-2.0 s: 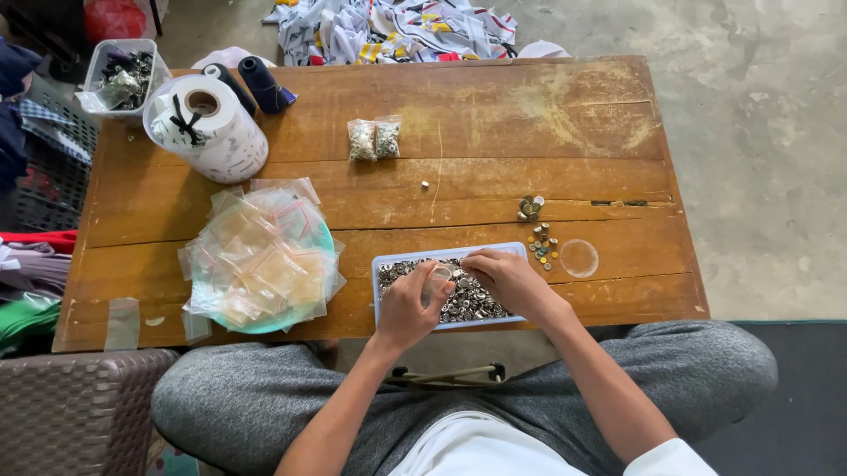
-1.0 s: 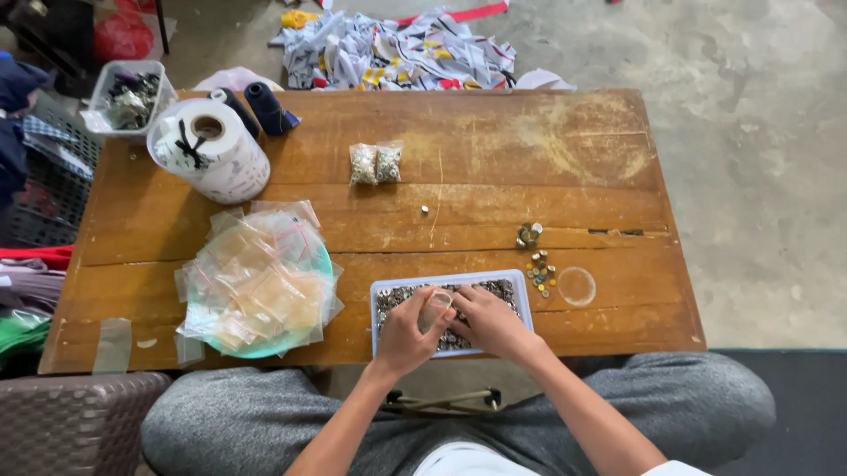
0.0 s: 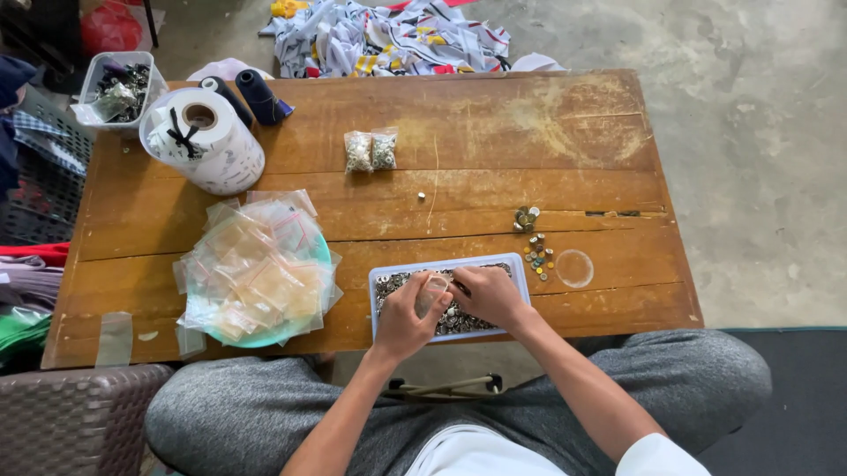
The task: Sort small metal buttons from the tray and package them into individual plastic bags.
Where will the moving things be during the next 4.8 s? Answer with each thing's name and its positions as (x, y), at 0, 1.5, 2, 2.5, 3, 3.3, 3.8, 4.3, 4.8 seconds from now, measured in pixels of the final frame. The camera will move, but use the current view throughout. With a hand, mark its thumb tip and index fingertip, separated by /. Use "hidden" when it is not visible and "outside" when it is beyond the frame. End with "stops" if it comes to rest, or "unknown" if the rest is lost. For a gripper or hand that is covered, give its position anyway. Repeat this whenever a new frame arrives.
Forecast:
right hand: (448, 286)/(465, 289) (446, 288)/(462, 293) (459, 289)/(451, 286) (459, 287)/(446, 286) (456, 292)/(446, 287) (456, 299)/(453, 292) (458, 298)/(457, 295) (461, 291)/(462, 289) (460, 289)/(463, 286)

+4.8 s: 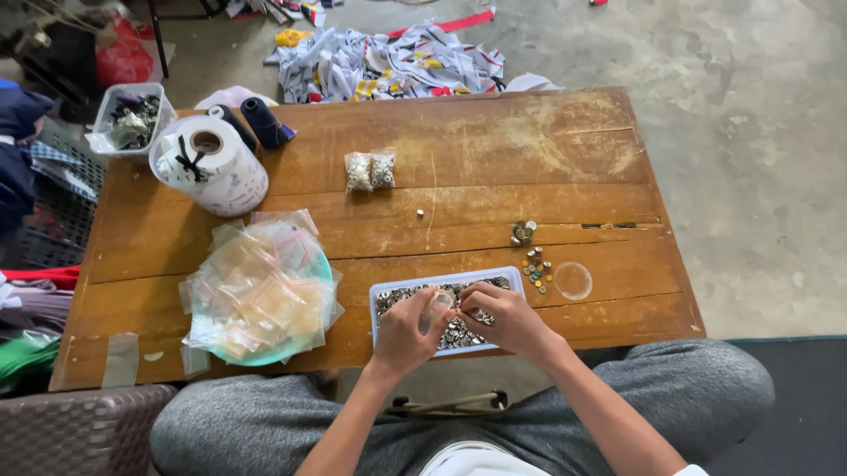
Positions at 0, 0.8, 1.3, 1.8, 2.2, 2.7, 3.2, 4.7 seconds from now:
left hand: (454, 312)/(445, 295) (455, 318)/(445, 300) (454, 322)/(443, 304) (453, 322)/(443, 304) (456, 328)/(444, 301) (452, 326)/(446, 311) (452, 322)/(447, 320) (463, 326)/(438, 320)
right hand: (461, 314)/(464, 312) (461, 316)/(465, 314) (468, 312)/(463, 314) (467, 315)/(461, 308) (468, 314)/(459, 307) (460, 316)/(456, 309) (453, 317)/(451, 312) (443, 319)/(442, 312)

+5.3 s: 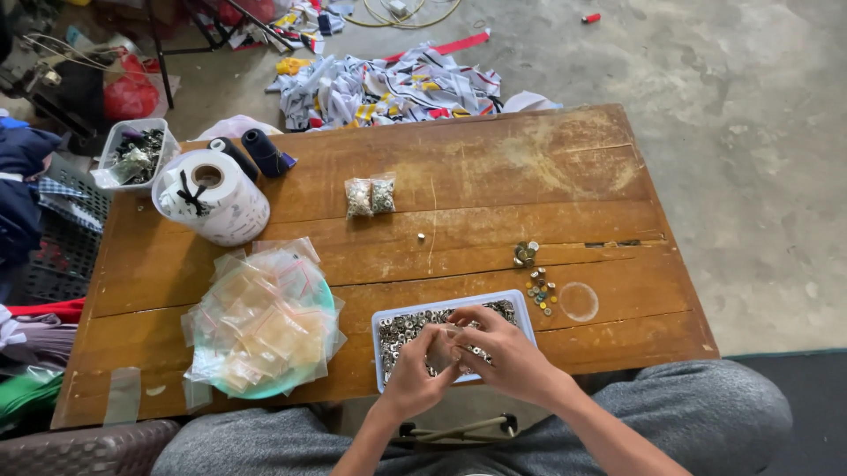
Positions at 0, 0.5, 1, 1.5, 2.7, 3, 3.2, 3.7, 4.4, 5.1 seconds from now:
small clear plastic zip bag: (442, 349) (459, 360) (455, 335) (438, 340) (451, 352) stops
left hand: (467, 362)/(455, 346) (471, 375)/(466, 353) (464, 355)/(451, 342) (463, 347)/(441, 332) (472, 359)/(460, 350) (470, 358)/(457, 350) (471, 359)/(459, 351) (472, 358)/(461, 349) stops
right hand: (456, 354)/(449, 344) (481, 363)/(465, 355) (477, 356)/(470, 341) (476, 348)/(476, 351) (480, 333)/(467, 325) (466, 359)/(460, 338) (470, 357)/(467, 349) (471, 341)/(471, 339) (475, 346)/(475, 347) (478, 338)/(467, 334)

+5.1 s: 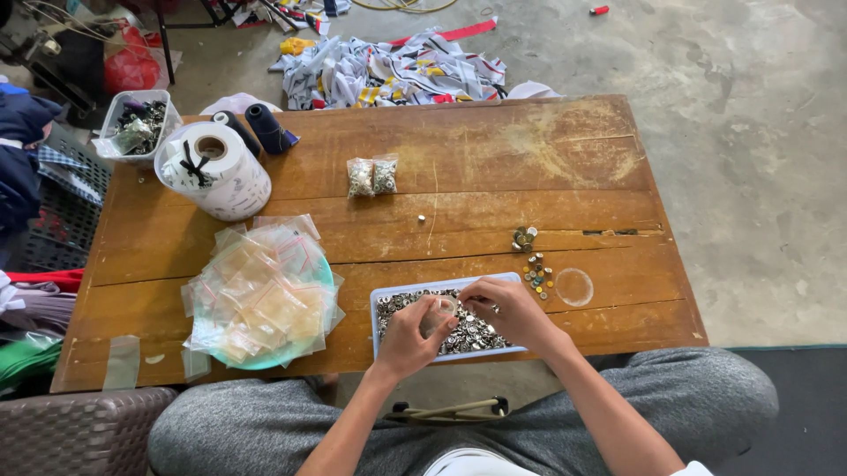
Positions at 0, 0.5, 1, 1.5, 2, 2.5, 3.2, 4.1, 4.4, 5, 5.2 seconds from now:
right hand: (469, 306)/(459, 301) (469, 298)/(458, 301) (458, 309)/(446, 304) (452, 342)/(448, 309) (454, 321)/(451, 313) (454, 319)/(466, 322) (476, 307)/(458, 301) (473, 302)/(461, 299) (466, 305)/(454, 298) (466, 318)/(464, 308) (467, 319)/(468, 317)

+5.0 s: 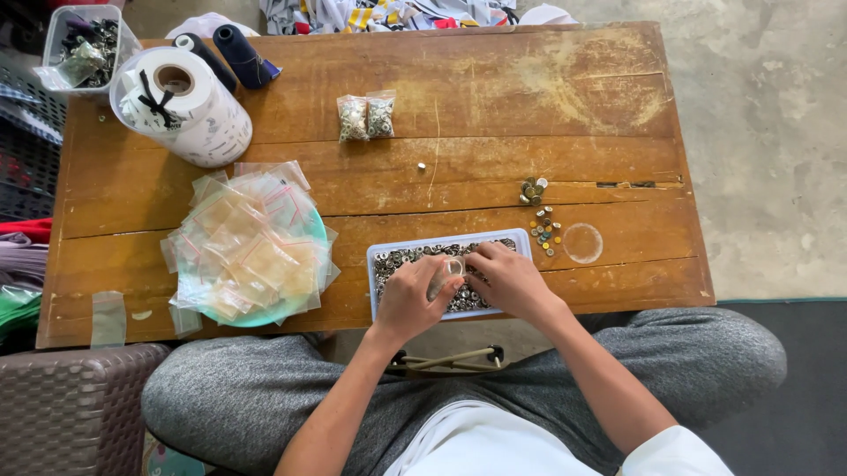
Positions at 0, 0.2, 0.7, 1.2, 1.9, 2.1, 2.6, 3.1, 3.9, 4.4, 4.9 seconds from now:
right hand: (469, 275)/(468, 265) (469, 275)/(471, 273) (469, 271)/(463, 268) (468, 275)/(457, 273) (468, 287)/(470, 283) (469, 276)/(473, 279) (464, 274)/(454, 270) (468, 286)/(467, 277) (473, 269)/(461, 265) (466, 274)/(454, 270) (464, 273)/(454, 269)

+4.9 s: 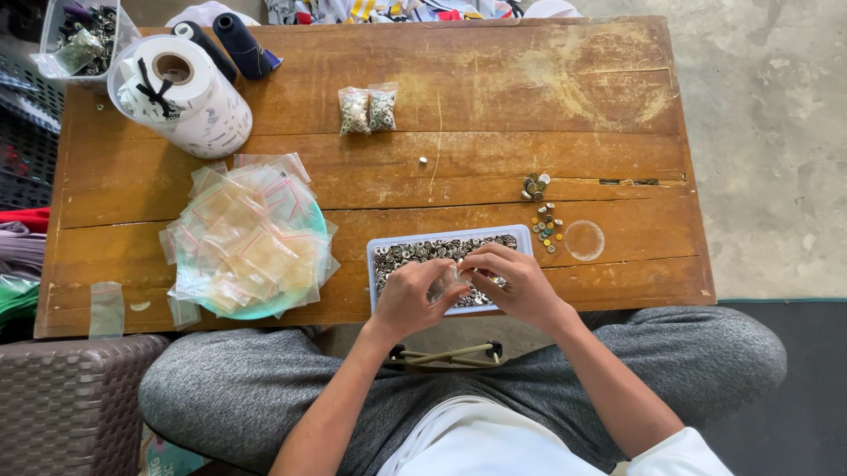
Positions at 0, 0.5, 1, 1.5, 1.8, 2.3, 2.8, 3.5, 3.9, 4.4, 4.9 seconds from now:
small clear plastic zip bag: (447, 282) (449, 281) (450, 272) (444, 260) (435, 259) (444, 268) (427, 268) (447, 282) (439, 274) (440, 276) (444, 281)
left hand: (469, 291)/(456, 268) (470, 293)/(458, 272) (469, 295)/(463, 263) (458, 282)/(442, 265) (449, 276)/(434, 263) (459, 293)/(447, 257) (451, 280)/(439, 257) (462, 291)/(454, 271) (453, 278)/(454, 265) (458, 282)/(454, 265) (463, 291)/(454, 271)
right hand: (466, 270)/(457, 266) (466, 269)/(457, 266) (475, 267)/(463, 264) (484, 258)/(471, 239) (460, 288)/(456, 272) (469, 272)/(469, 264) (473, 268)/(463, 265) (471, 272)/(453, 260) (481, 262)/(468, 251) (471, 276)/(471, 275) (459, 271)/(450, 269)

